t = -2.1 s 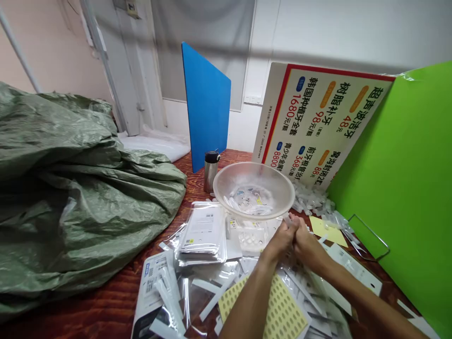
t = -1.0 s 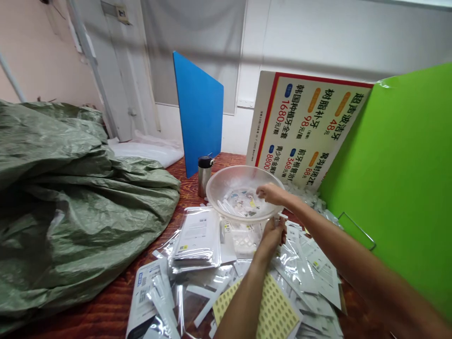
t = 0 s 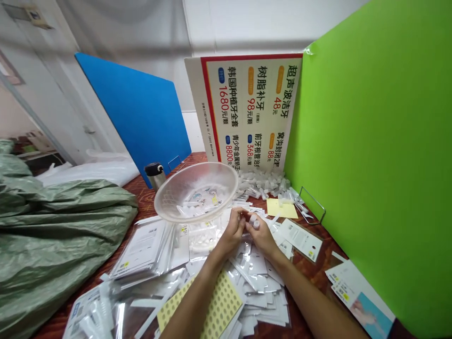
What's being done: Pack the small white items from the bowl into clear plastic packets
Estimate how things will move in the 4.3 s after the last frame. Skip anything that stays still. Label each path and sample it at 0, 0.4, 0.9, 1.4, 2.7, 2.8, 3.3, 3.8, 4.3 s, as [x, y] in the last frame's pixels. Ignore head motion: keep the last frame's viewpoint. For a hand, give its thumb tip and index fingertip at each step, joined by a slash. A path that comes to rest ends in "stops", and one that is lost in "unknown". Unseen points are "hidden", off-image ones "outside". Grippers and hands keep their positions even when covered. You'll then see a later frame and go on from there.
clear plastic packet with printed card: [302, 239] [302, 239] [302, 239] [302, 239] [297, 243] [295, 241] [266, 225] [251, 215] [250, 214]
small white tube pieces: [253, 221] [250, 221] [251, 216] [259, 215] [292, 215] [291, 216] [285, 208] [267, 215] [265, 215]
left hand: [244, 218]/[247, 214] [249, 221]/[248, 217] [247, 217]/[243, 215] [255, 231]/[254, 208] [251, 226]/[254, 210] [250, 226]/[254, 211] [259, 234]/[260, 218] [246, 220]/[251, 216] [240, 216]/[245, 213]
right hand: [244, 221]/[242, 214] [244, 225]/[242, 216] [251, 224]/[251, 214] [249, 219]/[248, 216] [286, 225]/[289, 222] [286, 223]/[288, 222] [272, 203]/[274, 205] [260, 213]/[261, 213] [264, 224]/[260, 223]

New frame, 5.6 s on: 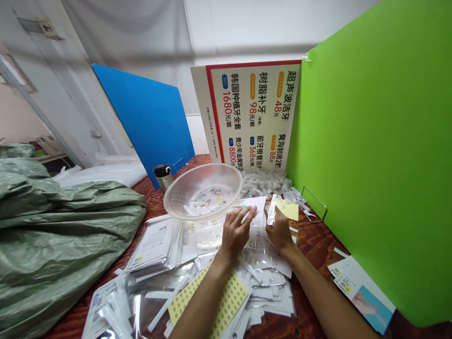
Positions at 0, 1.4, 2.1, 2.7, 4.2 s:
small white tube pieces: [272, 210] [270, 213] [271, 212] [268, 211] [263, 218]
left hand: [248, 219]/[257, 208] [247, 222]/[261, 214] [255, 223]/[263, 214] stops
right hand: [266, 213]/[262, 207] [274, 214]/[265, 211] [278, 221]/[266, 201] [277, 221]/[263, 210] [272, 227]/[261, 221]

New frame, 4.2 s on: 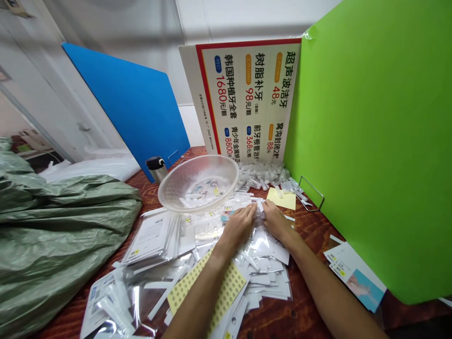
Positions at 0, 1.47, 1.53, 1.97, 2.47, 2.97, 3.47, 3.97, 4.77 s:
left hand: [253, 217]/[258, 205] [250, 213]/[258, 203] [252, 214]/[259, 204] [251, 216]/[258, 204] [248, 213]/[253, 200] [248, 214]/[254, 200] [247, 209]/[251, 195] [242, 205]/[240, 190] [251, 211]/[256, 200]
right hand: [269, 217]/[258, 211] [260, 210]/[257, 194] [262, 211]/[259, 194] [264, 218]/[258, 190] [257, 216]/[257, 189] [257, 222]/[256, 188] [256, 215]/[256, 186] [255, 207]/[256, 185] [258, 201]/[259, 199]

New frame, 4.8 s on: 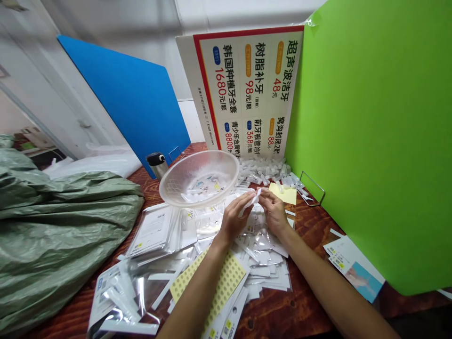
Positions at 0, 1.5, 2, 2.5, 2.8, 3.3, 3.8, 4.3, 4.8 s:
clear plastic packet with printed card: [253, 203] [257, 206] [258, 205] [245, 197] [255, 190] [258, 216] [251, 218] stops
left hand: [251, 206]/[256, 195] [253, 209]/[260, 196] [254, 209]/[260, 196] [246, 200]/[243, 187] [253, 206]/[250, 189] [247, 201]/[247, 210] stops
right hand: [258, 195]/[259, 194] [259, 198]/[262, 194] [259, 199]/[260, 196] [242, 213]/[244, 193] [258, 194]/[257, 185] [264, 195]/[264, 191] [260, 196]/[259, 195] [262, 194]/[260, 200] [261, 195]/[256, 202]

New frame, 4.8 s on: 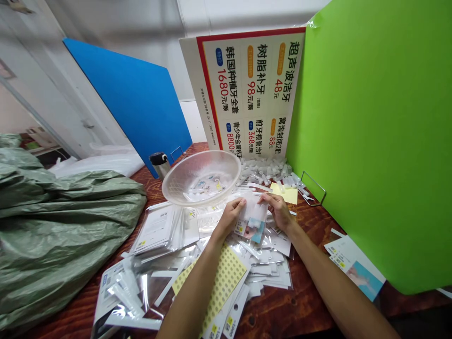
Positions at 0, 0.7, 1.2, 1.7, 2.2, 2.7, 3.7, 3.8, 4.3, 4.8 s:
clear plastic packet with printed card: [252, 219] [251, 222] [251, 219] [252, 220] [253, 220] [252, 216] [275, 197] [278, 197] [275, 200] [281, 197]
left hand: [248, 200]/[247, 210] [249, 201]/[247, 211] [247, 199]/[247, 208] [248, 200]/[247, 210] [248, 200]/[248, 210] [246, 198]/[245, 208] [240, 192]/[245, 194] stops
right hand: [262, 195]/[258, 202] [260, 196]/[255, 207] [260, 196]/[264, 205] [263, 193]/[263, 208] [268, 190]/[270, 204] [274, 187]/[275, 191] [282, 187]/[284, 188] [288, 187]/[288, 190] [282, 193]/[280, 194] [277, 201]/[274, 196]

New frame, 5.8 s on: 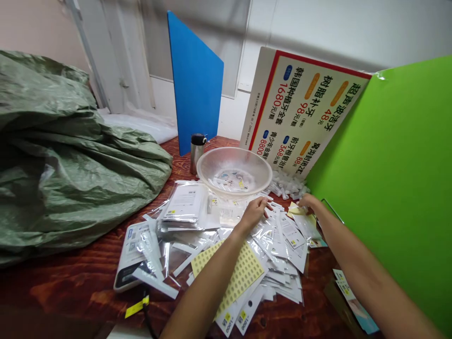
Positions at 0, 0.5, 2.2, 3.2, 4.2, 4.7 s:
small white tube pieces: hidden hidden hidden [276, 215] [277, 210] [274, 204]
left hand: [267, 197]/[272, 202] [267, 197]/[272, 202] [272, 209]/[273, 203] [273, 213]/[285, 211] [273, 213]/[278, 211] [272, 201]/[268, 200]

